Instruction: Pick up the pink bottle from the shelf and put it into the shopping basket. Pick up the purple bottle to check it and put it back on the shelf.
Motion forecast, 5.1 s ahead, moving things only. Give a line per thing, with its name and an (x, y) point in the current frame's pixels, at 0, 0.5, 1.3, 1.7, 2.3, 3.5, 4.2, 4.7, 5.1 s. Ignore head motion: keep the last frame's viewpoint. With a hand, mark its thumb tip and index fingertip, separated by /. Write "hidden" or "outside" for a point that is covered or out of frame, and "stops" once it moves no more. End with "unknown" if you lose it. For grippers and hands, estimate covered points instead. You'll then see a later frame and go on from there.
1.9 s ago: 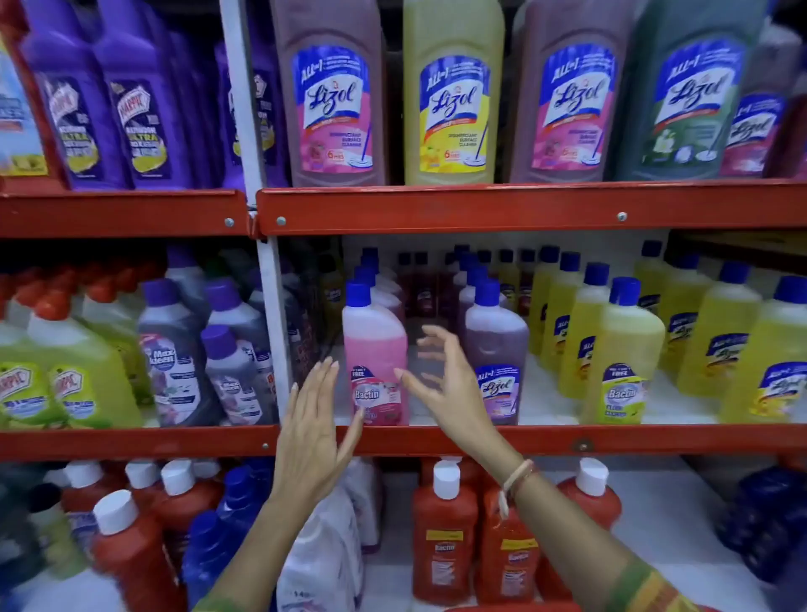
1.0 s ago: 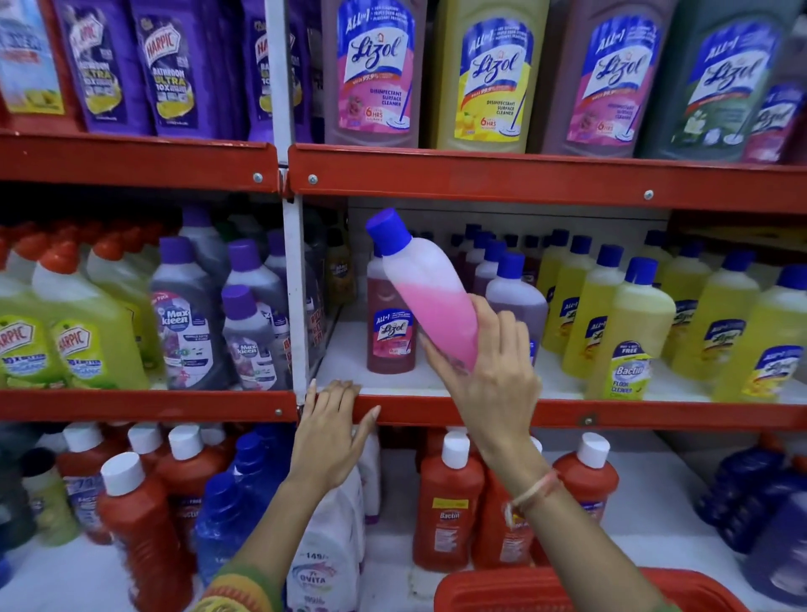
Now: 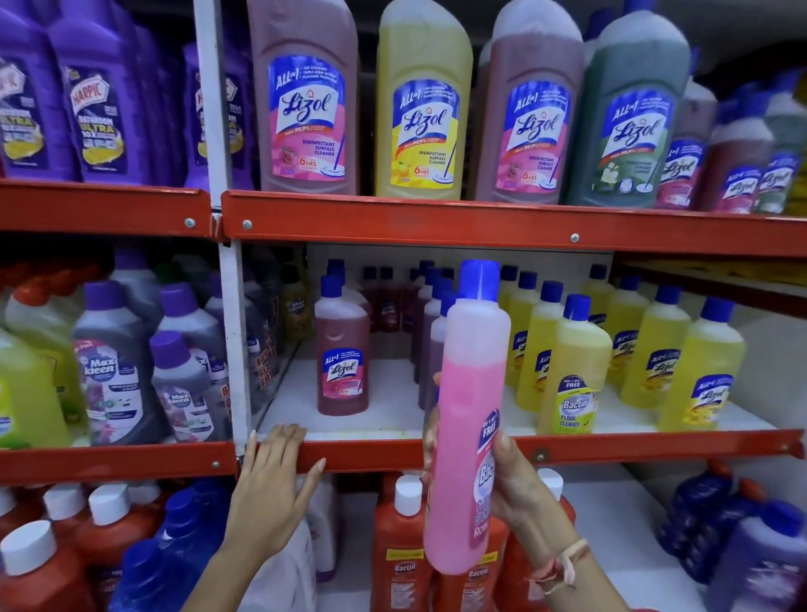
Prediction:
pink floor cleaner bottle: (468, 423) (501, 399) outside outside outside hidden hidden hidden hidden
purple Lizol bottle: (436, 360) (436, 360) (436, 360) (436, 360) (436, 360) (436, 360) (471, 342) (524, 331) (527, 350)
left hand: (322, 462)/(307, 432) (518, 341)/(510, 319) outside/(539, 602) outside outside (418, 432)/(399, 406) (410, 451)/(390, 426) (415, 446)/(387, 438) (410, 445)/(383, 446)
right hand: (466, 427)/(413, 406) (502, 465)/(473, 413) outside outside outside (466, 388)/(497, 346) (449, 359)/(482, 339) (495, 353)/(539, 315) (550, 351)/(499, 328)

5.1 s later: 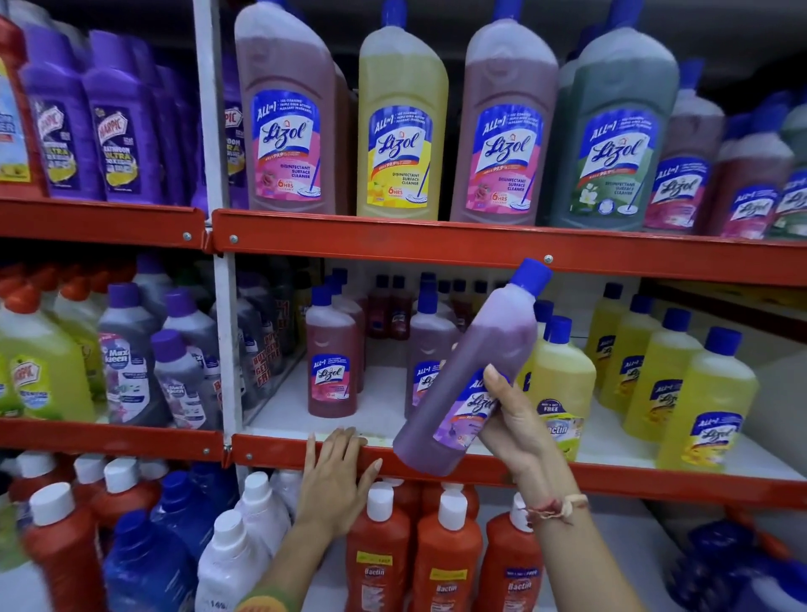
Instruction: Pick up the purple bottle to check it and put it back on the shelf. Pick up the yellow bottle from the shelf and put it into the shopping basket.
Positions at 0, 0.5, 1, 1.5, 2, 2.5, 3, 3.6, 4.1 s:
purple Lizol bottle: (472, 372) (453, 353) (432, 381) stops
yellow Bactin floor cleaner bottle: (559, 389) (559, 389) (559, 389) (559, 389) (559, 389) (548, 392) (584, 358) (646, 429) (650, 472)
left hand: (376, 454)/(359, 451) (379, 459)/(363, 447) (380, 459)/(366, 445) (379, 461)/(366, 438) (456, 443)/(454, 424) (529, 482)/(507, 441) (541, 487)/(507, 442) (535, 489)/(504, 464) (535, 488)/(500, 462)
right hand: (482, 376)/(455, 348) (440, 376)/(439, 348) (416, 395)/(425, 373) (416, 404)/(432, 384) (528, 400)/(532, 381) (543, 429)/(551, 400) (592, 399)/(640, 368) (714, 486)/(606, 428) (687, 499)/(603, 453)

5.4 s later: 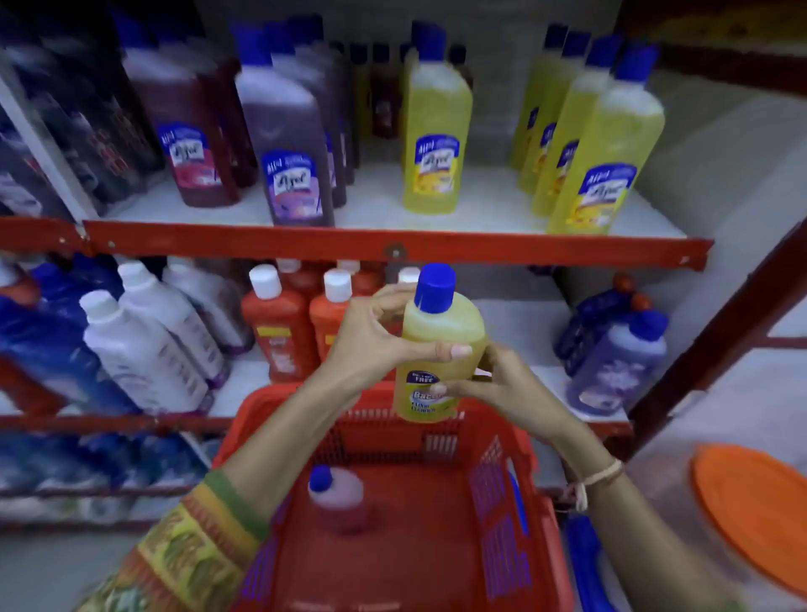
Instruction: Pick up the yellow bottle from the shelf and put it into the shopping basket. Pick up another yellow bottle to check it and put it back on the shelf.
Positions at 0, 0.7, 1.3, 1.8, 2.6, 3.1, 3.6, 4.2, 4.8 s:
yellow Bactin floor cleaner bottle: (436, 351) (408, 510) (406, 522) hidden hidden hidden hidden hidden hidden
yellow Lizol bottle: (609, 149) (609, 149) (609, 149) (609, 149) (605, 164) (593, 151) (590, 102) (598, 122) (614, 126)
left hand: (461, 352)/(447, 309) (416, 549)/(399, 503) (397, 562)/(399, 504) (426, 347)/(427, 326) (416, 213)/(415, 232) (421, 217)/(423, 231) (420, 218)/(423, 215) (421, 220)/(423, 226) (426, 215)/(425, 220)
right hand: (433, 391)/(437, 339) (421, 528)/(418, 503) (421, 533)/(418, 507) (450, 347)/(451, 317) (594, 180)/(636, 150) (556, 168)/(610, 138) (566, 139)/(638, 102) (601, 135)/(554, 118) (589, 148)/(592, 133)

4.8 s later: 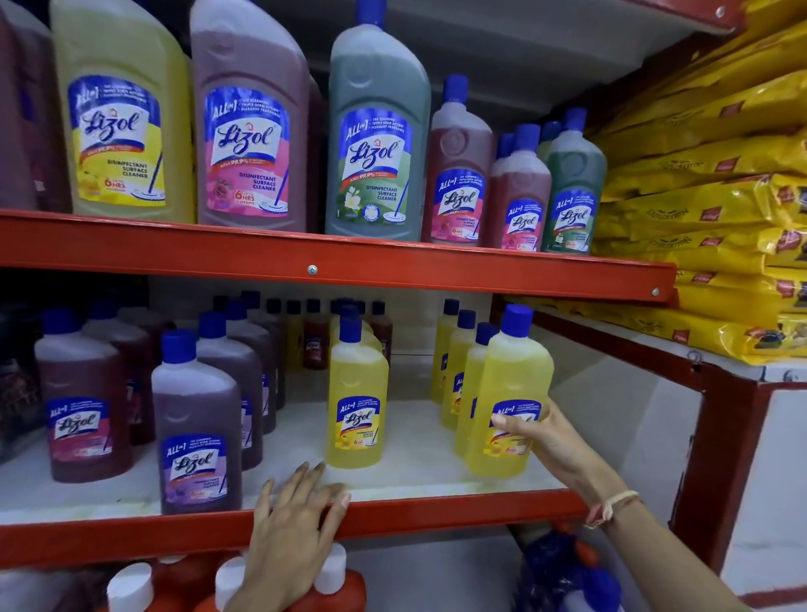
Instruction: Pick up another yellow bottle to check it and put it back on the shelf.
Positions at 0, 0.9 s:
yellow Lizol bottle: (508, 396) (506, 423)
left hand: (344, 495)/(347, 482) (344, 496)/(343, 501)
right hand: (492, 424)/(492, 401) (494, 456)/(486, 426)

